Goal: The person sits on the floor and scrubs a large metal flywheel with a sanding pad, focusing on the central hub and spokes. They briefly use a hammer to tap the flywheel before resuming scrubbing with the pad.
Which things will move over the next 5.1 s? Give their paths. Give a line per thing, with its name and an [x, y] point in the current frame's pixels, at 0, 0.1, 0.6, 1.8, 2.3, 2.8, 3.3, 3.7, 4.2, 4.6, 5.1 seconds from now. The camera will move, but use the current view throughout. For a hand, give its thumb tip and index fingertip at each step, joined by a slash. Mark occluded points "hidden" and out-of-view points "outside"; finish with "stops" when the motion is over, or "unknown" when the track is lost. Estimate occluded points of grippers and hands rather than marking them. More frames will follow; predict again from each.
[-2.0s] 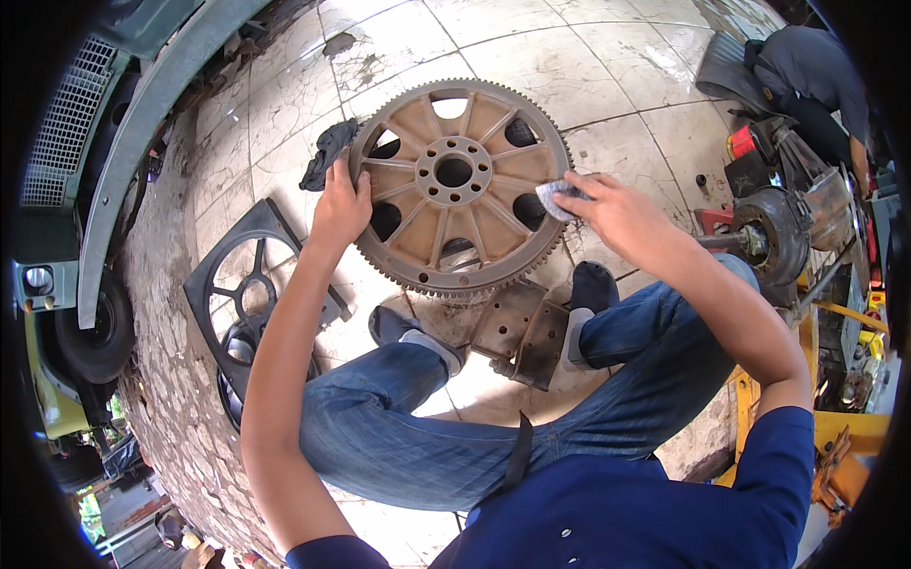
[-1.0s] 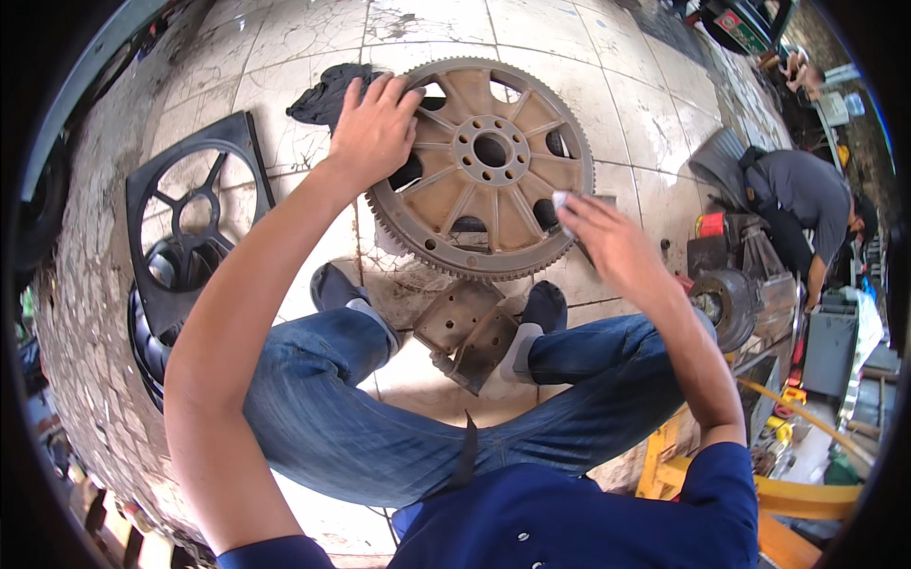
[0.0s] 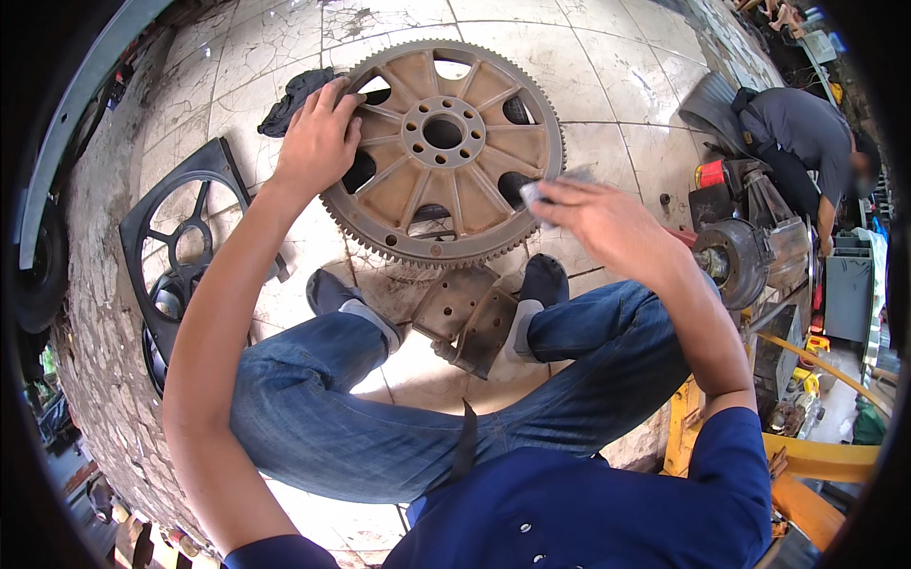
grey sanding pad: [551, 196] [554, 195] [552, 185] [514, 218] [509, 217] [474, 234] [487, 222] [480, 241] [466, 241] [470, 191] [473, 146]
left hand: [350, 120]/[357, 95] [350, 120]/[357, 95] [348, 121]/[356, 96] [351, 119]/[358, 95] [349, 120]/[359, 94] [432, 176]/[444, 120] [421, 195]/[433, 129] [419, 164]/[427, 125] [416, 163]/[430, 118] [418, 165]/[433, 120] [405, 165]/[435, 112]
right hand: [575, 223]/[538, 205] [575, 227]/[539, 206] [576, 219]/[536, 197] [550, 238]/[507, 220] [552, 233]/[503, 215] [502, 257]/[460, 247] [517, 262]/[468, 247] [513, 270]/[470, 257] [491, 271]/[452, 255] [505, 222]/[462, 200] [472, 189]/[459, 143]

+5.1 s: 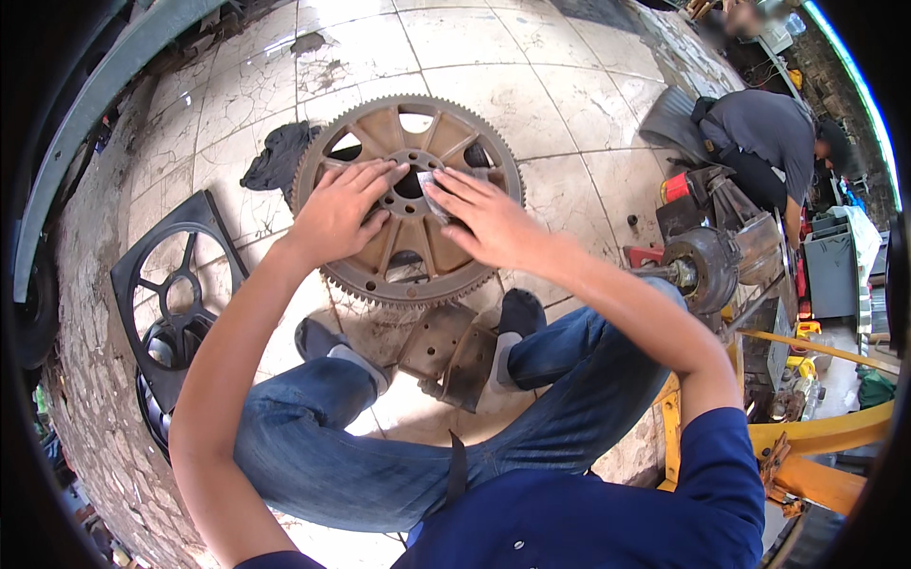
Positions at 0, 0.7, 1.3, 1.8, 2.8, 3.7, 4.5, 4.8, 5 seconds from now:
grey sanding pad: [440, 193] [434, 157] [409, 170] [408, 173] [445, 183] [420, 169] [407, 174] stops
left hand: [379, 215]/[403, 165] [380, 209]/[373, 154] [360, 199]/[363, 153] [361, 204]/[359, 155] [355, 206]/[357, 161] [351, 205]/[353, 159] stops
right hand: [442, 233]/[427, 191] [417, 187]/[411, 157] [407, 194]/[396, 164] [403, 199]/[394, 170] [442, 221]/[427, 188] [419, 202]/[410, 170] [405, 206]/[395, 174] [404, 206]/[400, 168] [407, 209]/[403, 176]

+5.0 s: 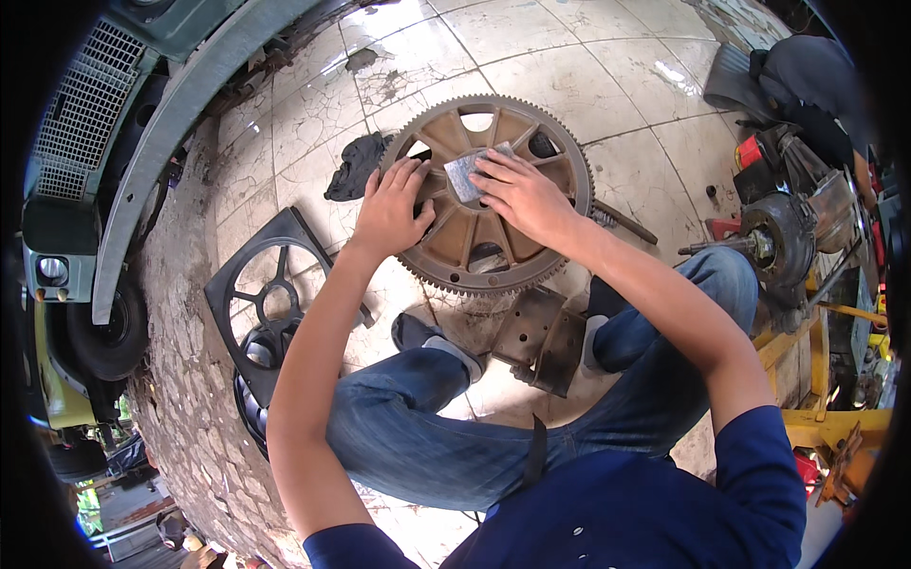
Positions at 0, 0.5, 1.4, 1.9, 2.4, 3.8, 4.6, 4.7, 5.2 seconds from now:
grey sanding pad: [475, 172] [478, 173] [489, 156] [480, 170] [476, 172] [477, 164] [485, 177] [481, 178] [476, 169]
left hand: [426, 203]/[424, 162] [425, 202]/[424, 163] [426, 202]/[424, 162] [426, 202]/[423, 163] [423, 202]/[428, 161] [471, 219]/[484, 191] [467, 219]/[467, 177] [464, 219]/[466, 173] [437, 192]/[439, 154]
right hand: [482, 205]/[474, 174] [481, 227]/[481, 169] [498, 192]/[486, 158] [475, 226]/[478, 166] [475, 221]/[480, 158] [489, 211]/[493, 180] [484, 213]/[487, 177] [484, 214]/[486, 176] [485, 202]/[474, 171]

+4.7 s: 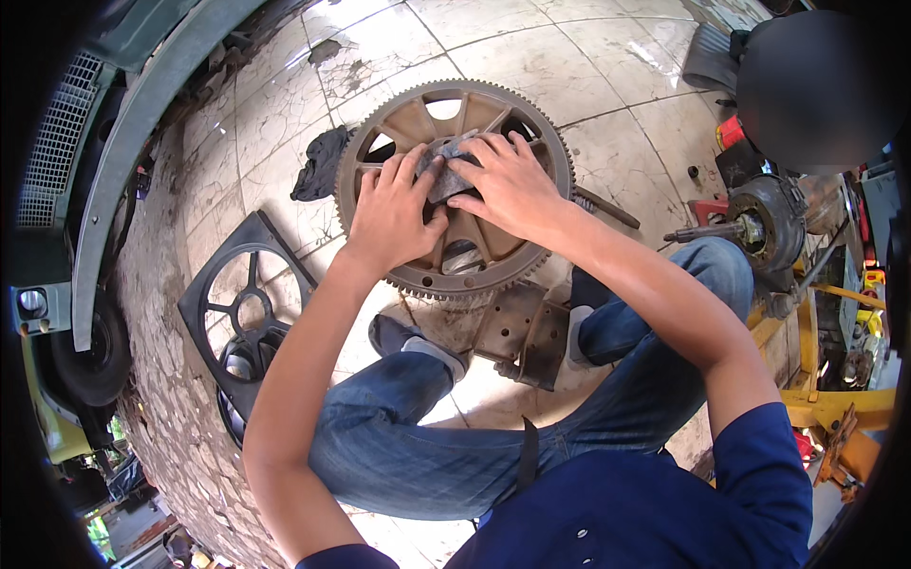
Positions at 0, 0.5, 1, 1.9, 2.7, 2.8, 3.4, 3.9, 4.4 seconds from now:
grey sanding pad: [450, 165] [444, 156] [444, 160] [468, 121] [442, 162] stops
left hand: [434, 211]/[433, 161] [403, 183]/[403, 142] [365, 173]/[360, 148] [374, 175]/[365, 151] [370, 176]/[364, 149] [370, 176]/[364, 149] [370, 177]/[364, 151] [376, 177]/[378, 142] [407, 195]/[426, 155]
right hand: [455, 204]/[456, 162] [455, 191]/[443, 158] [466, 194]/[448, 164] [474, 154]/[457, 127] [448, 218]/[447, 154] [447, 221]/[444, 159] [450, 208]/[445, 156] [448, 205]/[444, 156] [437, 201]/[443, 147]

